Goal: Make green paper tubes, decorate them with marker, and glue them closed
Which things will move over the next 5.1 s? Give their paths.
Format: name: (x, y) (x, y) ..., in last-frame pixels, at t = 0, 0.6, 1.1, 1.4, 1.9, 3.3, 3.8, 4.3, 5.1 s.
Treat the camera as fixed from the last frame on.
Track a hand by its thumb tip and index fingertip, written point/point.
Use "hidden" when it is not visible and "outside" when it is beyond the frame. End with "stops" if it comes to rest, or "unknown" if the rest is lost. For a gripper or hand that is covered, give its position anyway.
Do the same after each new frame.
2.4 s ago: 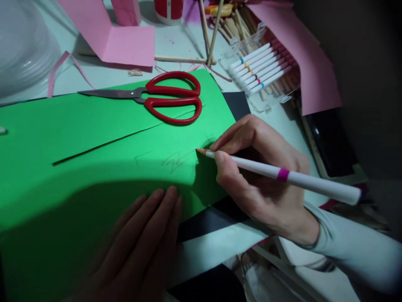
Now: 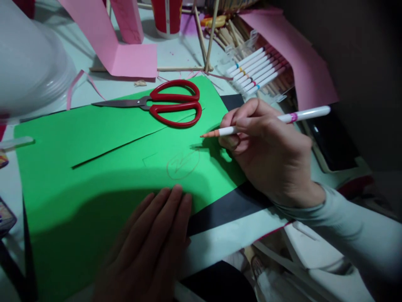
white marker with orange tip: (267, 123) (242, 184) (238, 183) (237, 187) (261, 144) (222, 138) (232, 126) (263, 100) (274, 91)
left hand: (173, 236)/(192, 203) (181, 233)/(188, 203) (183, 234)/(188, 202) (181, 235)/(188, 203) (175, 237)/(191, 203) (184, 236)/(192, 202) (182, 237)/(192, 200) (180, 234)/(192, 203) (130, 239)/(149, 209)
right hand: (229, 119)/(241, 128) (195, 186)/(207, 187) (191, 186)/(204, 182) (195, 183)/(204, 184) (219, 138)/(227, 141) (187, 159)/(199, 158) (199, 137)/(213, 143) (228, 101)/(240, 108) (252, 78)/(251, 99)

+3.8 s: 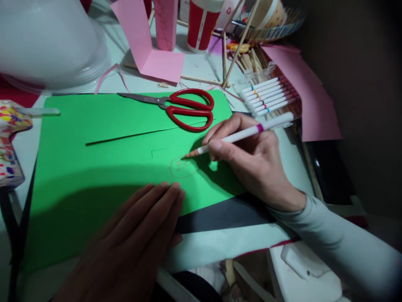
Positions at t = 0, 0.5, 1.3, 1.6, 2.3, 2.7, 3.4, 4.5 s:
white marker with orange tip: (239, 136) (270, 120) (281, 115) (293, 122) (279, 150) (260, 158) (253, 160) (266, 155)
capped white marker with purple band: hidden hidden outside (157, 260) (214, 269) (219, 277) stops
left hand: (169, 233)/(188, 198) (168, 231)/(187, 200) (122, 221)/(146, 197) (146, 236)/(164, 199) (198, 225)/(202, 191) stops
right hand: (208, 140)/(218, 149) (239, 114)/(249, 124) (263, 99)/(259, 118) (278, 106)/(266, 118) (244, 146)/(254, 152) (228, 159)/(240, 158) (224, 160)/(229, 160) (231, 150)/(247, 156)

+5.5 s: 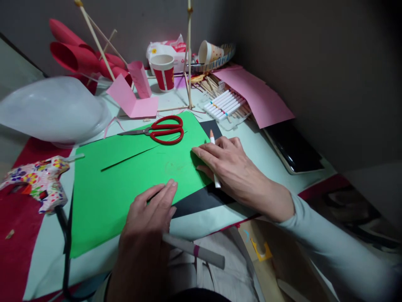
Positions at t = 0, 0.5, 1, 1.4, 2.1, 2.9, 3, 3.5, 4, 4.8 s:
white marker with orange tip: (214, 159) (212, 159) (225, 140) (228, 144) (208, 163) (221, 140) (221, 133) (253, 89) (277, 75) (229, 109)
capped white marker with purple band: (190, 247) (191, 249) (200, 247) (202, 244) (200, 254) (52, 179) (43, 171) (129, 145) (111, 146) (63, 150)
small green paper rectangle with drawing: (177, 169) (177, 169) (177, 169) (177, 169) (177, 169) (159, 151) (158, 145) (182, 81) (186, 70) (157, 140)
large green paper sheet with slit: (137, 173) (137, 173) (137, 173) (137, 173) (137, 173) (131, 200) (131, 197) (148, 157) (148, 163) (146, 179)
left hand: (166, 201)/(178, 177) (169, 204)/(179, 184) (188, 214)/(178, 184) (185, 217)/(180, 184) (175, 216)/(181, 190) (120, 167)/(129, 161) (117, 159)/(125, 157) (128, 153)/(147, 157) unknown
right hand: (201, 163)/(195, 159) (204, 162)/(197, 162) (213, 131)/(214, 138) (211, 144)/(220, 149) (187, 186)/(187, 147) (176, 147)/(179, 118) (174, 139)/(178, 111) (210, 79)/(217, 69) (233, 50)/(234, 38) (203, 93)/(193, 96)

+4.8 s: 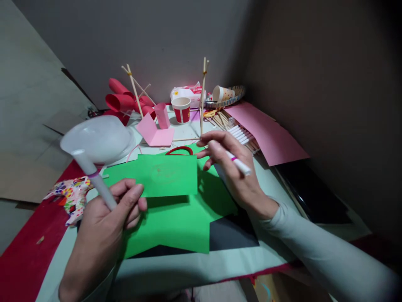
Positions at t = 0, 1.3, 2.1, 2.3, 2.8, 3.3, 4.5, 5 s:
white marker with orange tip: (231, 157) hidden (226, 183) (208, 164) (198, 180) (196, 186) stops
capped white marker with purple band: (99, 183) (107, 180) (144, 198) (151, 200) (157, 200) (182, 255) stops
small green paper rectangle with drawing: (167, 174) (161, 172) (172, 195) (175, 197) (179, 201) stops
left hand: (154, 186)/(141, 191) (147, 184)/(133, 183) (161, 205)/(154, 207) (163, 206)/(158, 222) (164, 205)/(150, 234) (156, 250)/(176, 214) (158, 247)/(173, 217) (158, 245)/(174, 217)

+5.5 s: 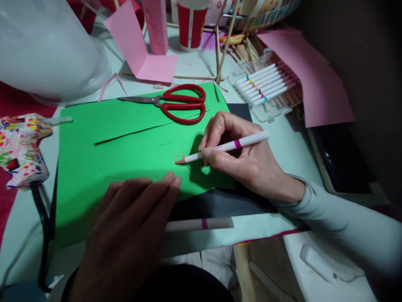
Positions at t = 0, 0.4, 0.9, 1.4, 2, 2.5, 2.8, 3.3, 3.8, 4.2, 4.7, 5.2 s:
white marker with orange tip: (223, 148) (244, 120) (265, 102) (266, 96) (299, 85) (234, 141) (235, 145) (234, 144) (235, 144) (234, 143) (234, 138) (236, 127)
capped white marker with purple band: (195, 224) (192, 225) (178, 242) (181, 244) (184, 222) (135, 181) (143, 163) (157, 158) (154, 155) (157, 156) (153, 164) (145, 158)
small green paper rectangle with drawing: (178, 164) (178, 164) (178, 164) (178, 164) (178, 164) (178, 164) (191, 165) (193, 169) (194, 168) (194, 168) (193, 177) (187, 147)
left hand: (160, 210)/(180, 181) (159, 211)/(181, 182) (151, 220)/(174, 185) (154, 224)/(172, 200) (171, 203)/(180, 186) (123, 190)/(142, 172) (153, 169)/(159, 163) (172, 168)/(163, 160) (175, 173)/(165, 170) (174, 173)/(165, 170) (169, 171)/(159, 159) (162, 166)/(158, 171)
right hand: (196, 154)/(217, 153) (225, 115)/(243, 121) (254, 90)/(263, 99) (273, 68)/(263, 97) (343, 19)/(287, 83) (215, 162)/(204, 147) (214, 177)/(210, 154) (216, 170)/(208, 157) (217, 169)/(215, 159) (216, 170)/(216, 157) (230, 153)/(220, 151) (221, 130)/(227, 135)

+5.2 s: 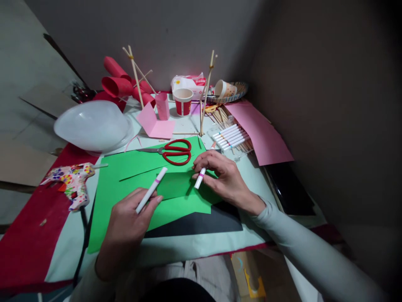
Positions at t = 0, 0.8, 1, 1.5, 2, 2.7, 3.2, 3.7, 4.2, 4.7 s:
white marker with orange tip: (202, 173) (208, 173) (207, 175) (203, 181) (200, 183) (198, 188) (200, 189) (205, 188) (200, 187) (203, 189)
capped white marker with purple band: (151, 191) (155, 190) (157, 190) (157, 190) stops
left hand: (160, 196)/(158, 200) (162, 196)/(156, 205) (162, 196)/(158, 205) (162, 196)/(157, 208) (161, 195)/(158, 204) (163, 194)/(159, 202) (163, 195)/(157, 205) (162, 196)/(154, 207) (163, 196)/(156, 204) (162, 195)/(156, 204)
right hand: (194, 174)/(197, 177) (203, 167)/(197, 176) (200, 170)/(197, 173) (190, 181)/(196, 185) (186, 182)/(193, 186) (184, 189)/(191, 192) (184, 190)/(194, 194) stops

